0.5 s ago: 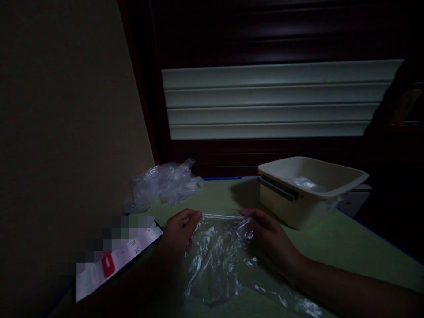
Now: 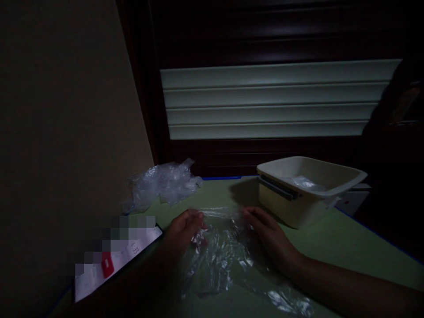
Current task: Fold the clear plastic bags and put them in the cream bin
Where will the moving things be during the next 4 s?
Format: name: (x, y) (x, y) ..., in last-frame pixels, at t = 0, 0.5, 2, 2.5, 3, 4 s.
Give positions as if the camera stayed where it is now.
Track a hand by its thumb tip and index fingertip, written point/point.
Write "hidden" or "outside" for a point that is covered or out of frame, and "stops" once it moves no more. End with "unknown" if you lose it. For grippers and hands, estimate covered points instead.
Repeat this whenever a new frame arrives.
clear plastic glove-shaped bag: (227, 254) (227, 254) (218, 247) (231, 248) (235, 249) (237, 243)
right hand: (243, 212)/(242, 217) (242, 213)/(241, 219) (229, 237)/(211, 207) (246, 271)/(244, 289) (227, 248)/(210, 228) (212, 241)/(204, 223)

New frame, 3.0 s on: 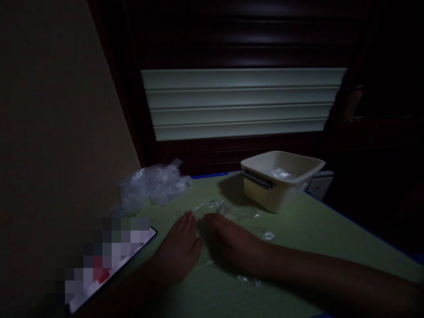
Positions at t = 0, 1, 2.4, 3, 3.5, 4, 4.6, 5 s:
clear plastic glove-shaped bag: (225, 238) (227, 233) (222, 233) (219, 233) (223, 238) (234, 261) (234, 266) (235, 265)
left hand: (199, 240)/(200, 222) (202, 240)/(195, 221) (201, 239)/(194, 220) (201, 240)/(194, 220) (207, 237)/(204, 218) (202, 243)/(208, 225) (205, 246)/(210, 224) (204, 244)/(206, 222)
right hand: (217, 238)/(201, 223) (204, 234)/(195, 219) (240, 235)/(236, 212) (233, 225)/(226, 208) (233, 233)/(237, 213) (232, 225)/(223, 211) (227, 236)/(219, 211) (227, 243)/(219, 219)

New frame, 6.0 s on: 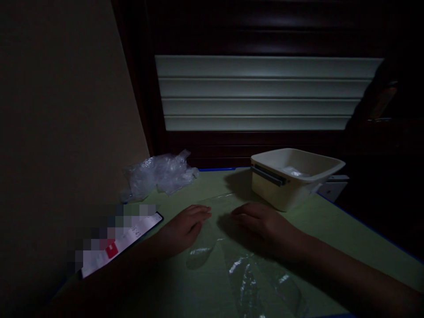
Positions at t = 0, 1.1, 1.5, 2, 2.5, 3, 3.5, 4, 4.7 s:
clear plastic glove-shaped bag: (238, 252) (243, 247) (238, 248) (240, 246) (244, 248) (242, 235) (240, 247) stops
left hand: (203, 222)/(214, 217) (204, 226)/(204, 230) (205, 224)/(204, 227) (213, 241)/(211, 248) (212, 240)/(210, 246) (210, 240)/(211, 244) (211, 255)/(223, 247) (220, 254)/(228, 255) (220, 246)/(219, 251)
right hand: (238, 227)/(229, 222) (220, 229)/(219, 234) (235, 224)/(224, 209) (226, 244)/(216, 245) (244, 230)/(246, 240) (242, 297)/(238, 298) (233, 255)/(238, 262) (231, 233)/(235, 242) (232, 235)/(224, 223)

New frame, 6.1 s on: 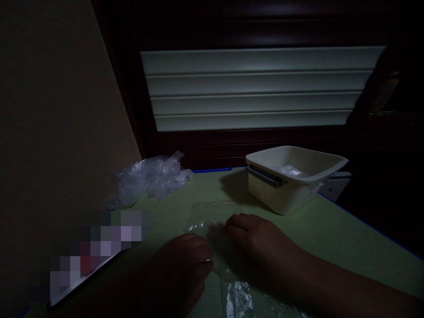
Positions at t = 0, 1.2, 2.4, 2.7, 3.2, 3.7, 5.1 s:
clear plastic glove-shaped bag: (229, 261) (227, 253) (226, 250) (225, 249) (223, 248) (222, 245) (229, 253)
left hand: (198, 278)/(209, 279) (193, 265)/(213, 258) (210, 262)/(212, 266) (212, 254)/(211, 260) (209, 251)/(201, 256) (212, 271)/(205, 274) (213, 268)/(216, 269)
right hand: (237, 247)/(227, 246) (235, 261)/(231, 234) (227, 259)/(231, 260) (221, 261)/(223, 252) (228, 236)/(222, 209) (224, 261)/(202, 252) (229, 229)/(230, 234)

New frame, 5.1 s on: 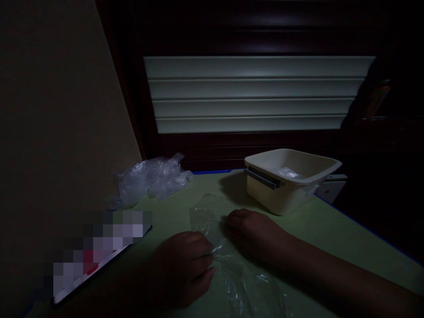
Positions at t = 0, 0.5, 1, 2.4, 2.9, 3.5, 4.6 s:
clear plastic glove-shaped bag: (229, 252) (226, 250) (225, 248) (228, 247) (222, 241) stops
left hand: (213, 266)/(216, 267) (212, 267)/(211, 277) (212, 273)/(220, 270) (212, 259)/(212, 264) (213, 271)/(215, 270) stops
right hand: (229, 229)/(229, 234) (261, 271)/(230, 261) (241, 267)/(230, 271) (234, 233)/(239, 245) (230, 264)/(211, 247) (241, 247)/(228, 225) (244, 263)/(239, 270)

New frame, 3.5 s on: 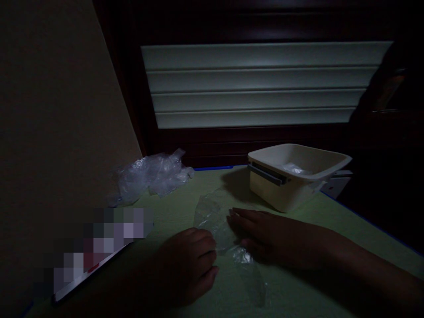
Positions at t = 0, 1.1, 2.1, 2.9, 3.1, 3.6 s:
clear plastic glove-shaped bag: (225, 238) (225, 238) (222, 229) (221, 226) (222, 225) (227, 223)
left hand: (215, 267)/(216, 267) (216, 271)/(217, 269) (216, 272)/(211, 271) (216, 282)/(208, 275) (214, 260)/(215, 261) (210, 256)/(213, 255)
right hand: (244, 245)/(231, 222) (248, 262)/(243, 269) (233, 259)/(228, 264) (225, 246)/(224, 238) (225, 245)/(226, 245) (226, 267)/(223, 270)

